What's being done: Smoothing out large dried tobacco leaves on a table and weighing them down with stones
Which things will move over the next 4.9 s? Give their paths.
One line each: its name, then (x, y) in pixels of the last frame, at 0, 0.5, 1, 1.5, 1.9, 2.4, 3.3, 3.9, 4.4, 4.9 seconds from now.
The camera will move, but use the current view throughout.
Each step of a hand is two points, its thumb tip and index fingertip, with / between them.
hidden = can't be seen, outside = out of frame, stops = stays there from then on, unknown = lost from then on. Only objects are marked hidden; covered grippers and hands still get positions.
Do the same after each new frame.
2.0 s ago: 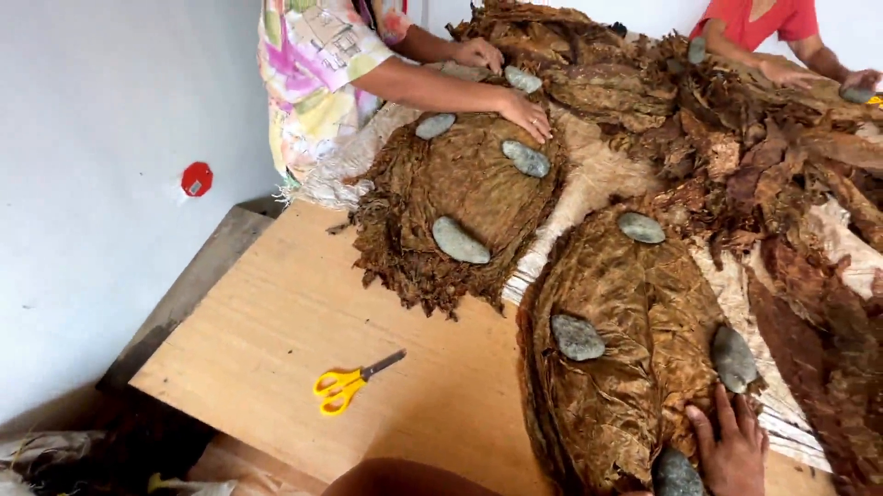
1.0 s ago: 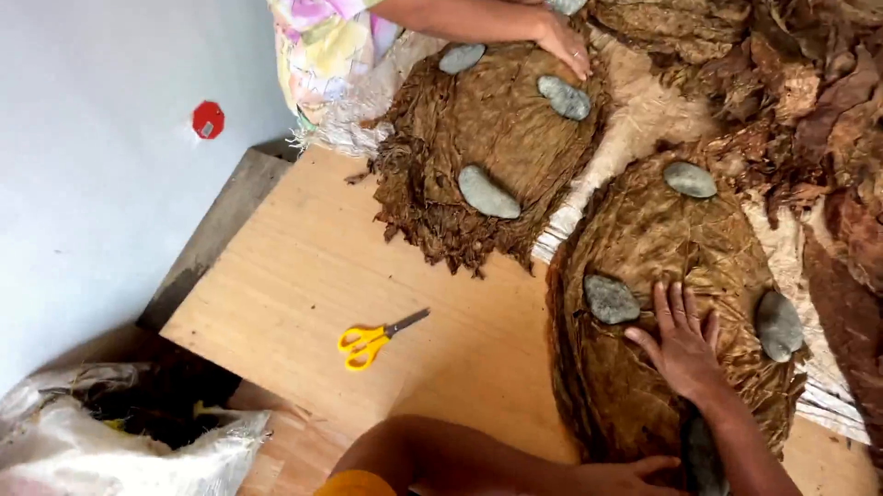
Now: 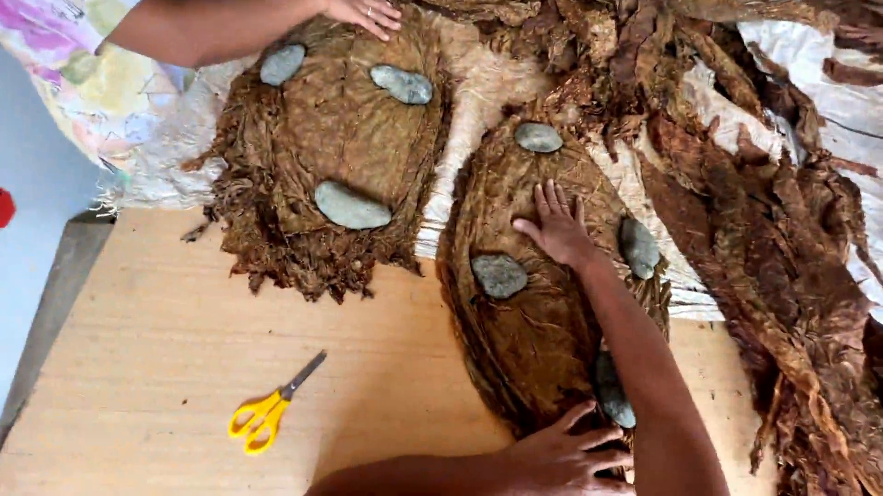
large dried tobacco leaf with a hole: hidden hidden hidden hidden hidden hidden (793, 312) (685, 279) (531, 319) (540, 305)
left hand: outside/(632, 485) outside/(636, 486) outside outside outside (578, 364)/(577, 322) (578, 361)/(583, 323) (546, 328)/(560, 311) (503, 293)/(506, 301) (527, 309)/(508, 272)
right hand: (514, 220)/(535, 182) (533, 269)/(542, 230) (586, 260)/(606, 212) (639, 319)/(645, 263) (542, 389)/(554, 347) (555, 392)/(571, 365) (729, 369)/(735, 362) (687, 338)/(711, 302) (542, 352)/(545, 313) (560, 319)/(560, 309)

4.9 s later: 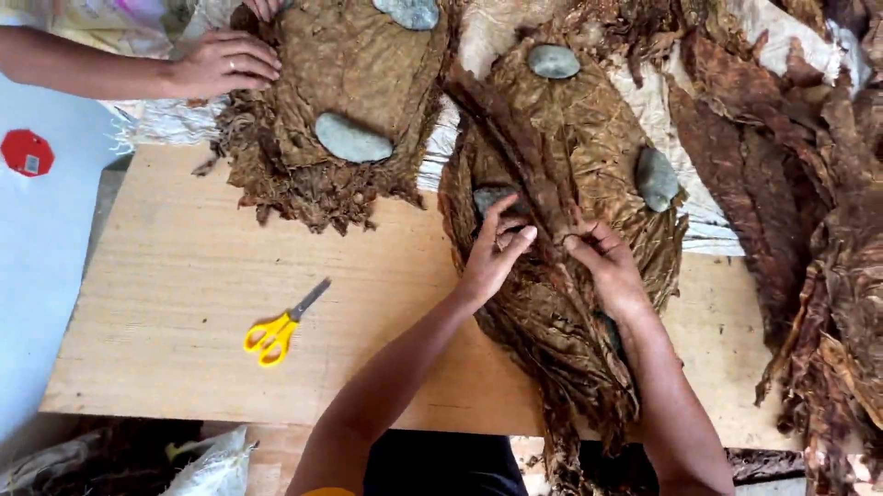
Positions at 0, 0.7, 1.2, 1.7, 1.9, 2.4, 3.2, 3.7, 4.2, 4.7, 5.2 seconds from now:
large dried tobacco leaf with a hole: (548, 227) (563, 229) (571, 228) (569, 223) (571, 222) (586, 210) (599, 217) (610, 222) (591, 240) (586, 229) (615, 208)
left hand: (533, 231)/(516, 196) (533, 241)/(496, 184) (529, 243)/(527, 221) (530, 229)/(518, 218) (532, 228)/(524, 218) (518, 217)/(507, 211) (523, 213)/(524, 188) (511, 210)/(534, 205) (538, 240)/(526, 194) (574, 171)/(553, 132) (544, 140)/(568, 68)
right hand: (567, 241)/(568, 231) (617, 218)/(623, 213) (637, 215)/(633, 212) (656, 221)/(649, 210) (660, 218)/(656, 206) (692, 217)/(691, 202) unknown

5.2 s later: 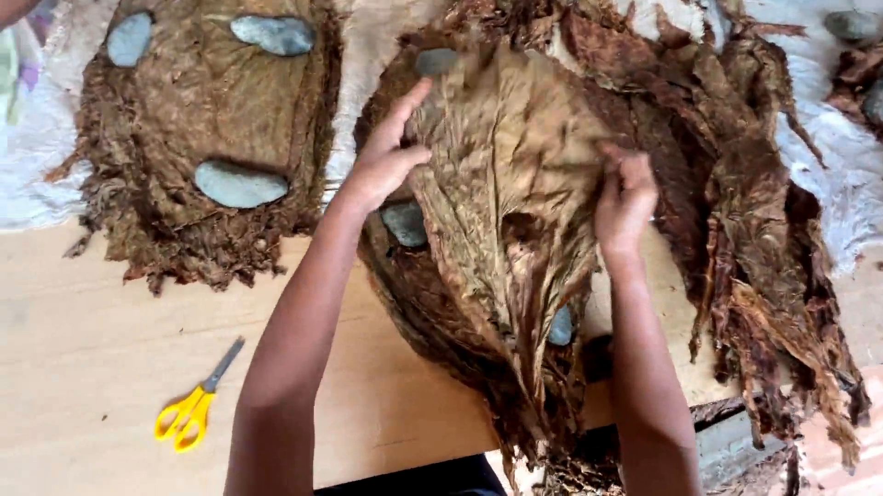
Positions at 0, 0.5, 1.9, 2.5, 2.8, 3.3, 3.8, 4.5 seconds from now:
large dried tobacco leaf with a hole: (513, 207) (483, 187) (476, 217) (479, 210) (484, 214) (486, 210) stops
left hand: (427, 154)/(431, 79) (408, 170)/(388, 128) (439, 259)/(433, 229) (411, 284)/(419, 254) (532, 317)/(540, 285) (533, 382)/(553, 300) (530, 340)/(558, 297) (536, 298)/(538, 282)
right hand: (615, 169)/(599, 149) (551, 150)/(542, 140) (578, 249)/(563, 236) (554, 293)/(575, 244) (556, 296)/(575, 245) (584, 286)/(594, 248) (594, 280)/(598, 247) (543, 339)/(589, 294)

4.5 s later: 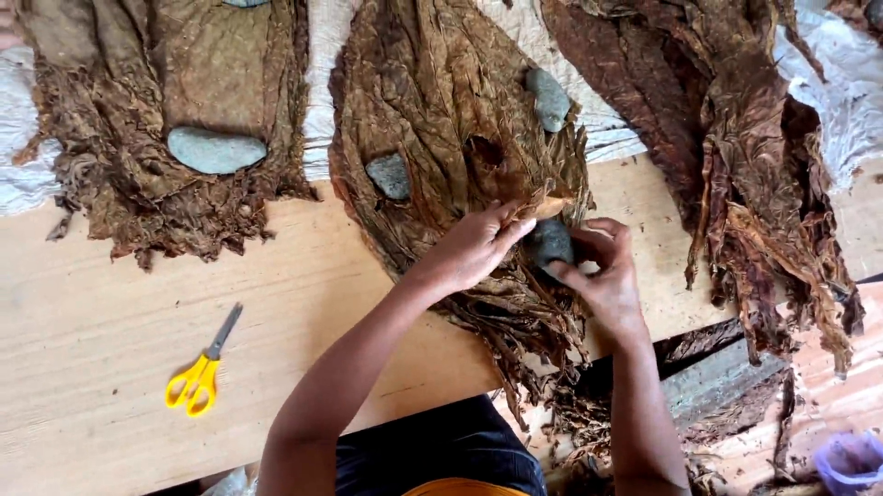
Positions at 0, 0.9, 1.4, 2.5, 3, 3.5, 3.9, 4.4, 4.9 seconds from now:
large dried tobacco leaf with a hole: (466, 138) (468, 146) (476, 148) (457, 142) (448, 135) (459, 156) (463, 155) (458, 151) (454, 144)
dark oval stone: (552, 248) (592, 215) (574, 217) (546, 248) stops
rounded triangular gray stone: (388, 176) (388, 176) (388, 176) (388, 176) (385, 174) (513, 97) (535, 99) (427, 157) (414, 172)
left hand: (531, 226)/(532, 213) (530, 297)/(563, 258) (526, 306)/(558, 269) (467, 226)/(472, 220) (471, 249)/(469, 230) (441, 173)/(432, 178) (426, 172)/(415, 163) (393, 196)/(384, 163) (392, 187)/(387, 153)
right hand: (541, 272)/(585, 223) (624, 228)/(623, 195) (568, 242)/(616, 202) (512, 208)/(507, 189) (396, 204)/(365, 151) (528, 103)/(527, 60) (555, 108)/(553, 66) (432, 191)/(443, 122) (422, 206)/(423, 139)

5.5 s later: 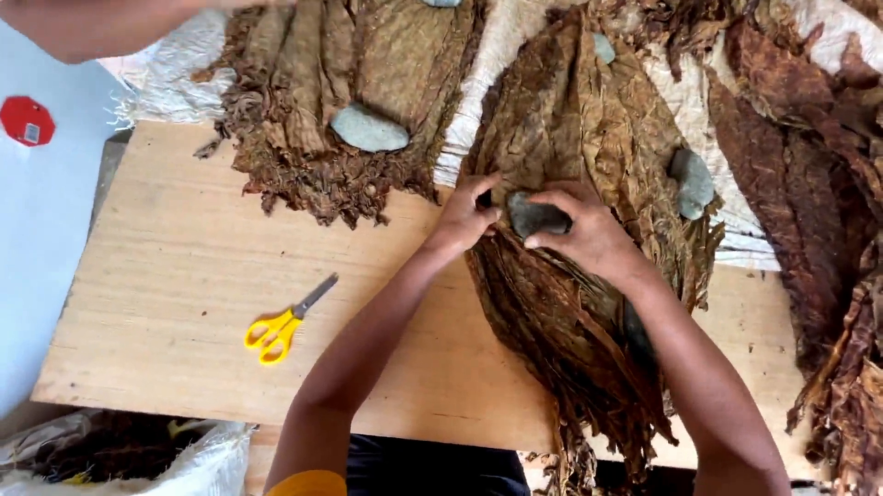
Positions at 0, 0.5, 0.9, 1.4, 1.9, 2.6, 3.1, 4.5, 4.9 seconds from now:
large dried tobacco leaf with a hole: (593, 186) (595, 202) (611, 207) (615, 199) (599, 222) (614, 223) (614, 220) (598, 207) (598, 207)
elongated gray-green stone: (691, 182) (691, 182) (691, 182) hidden hidden hidden hidden (665, 173) (696, 168)
left hand: (500, 212)/(501, 175) (494, 211)/(501, 181) (589, 163)/(608, 131) (586, 106)/(598, 79) (679, 201)/(656, 149) (682, 231)/(663, 171) (680, 232)/(683, 178) (655, 177)/(671, 188) (674, 236)/(682, 195)
right hand: (528, 244)/(531, 196) (558, 297)/(560, 289) (600, 228)/(593, 232) (662, 145)/(673, 144) (678, 155)/(696, 141) (695, 163)/(710, 158) (699, 166)/(705, 168) (639, 210)/(654, 171) (665, 204)/(682, 167)

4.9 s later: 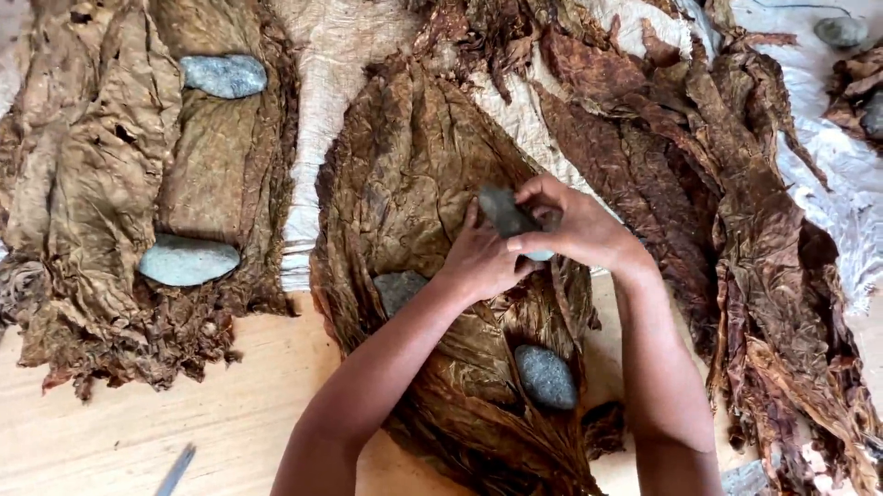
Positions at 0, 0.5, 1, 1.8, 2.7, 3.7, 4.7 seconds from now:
large dried tobacco leaf with a hole: (455, 262) (455, 262) (455, 262) (460, 251) (466, 241) (471, 247) (477, 249)
elongated gray-green stone: (512, 222) (535, 212) stops
left hand: (543, 263)/(539, 218) (546, 261)/(545, 231) (538, 257)/(536, 248) (461, 178)/(462, 172) (421, 104)/(407, 94) (413, 106)/(400, 112) (391, 95)/(386, 83)
right hand: (507, 254)/(516, 205) (525, 230)/(536, 195) (526, 244)/(546, 208) (423, 191)/(416, 155) (409, 186)/(407, 152) (483, 145)/(508, 106) (530, 117)/(535, 122)

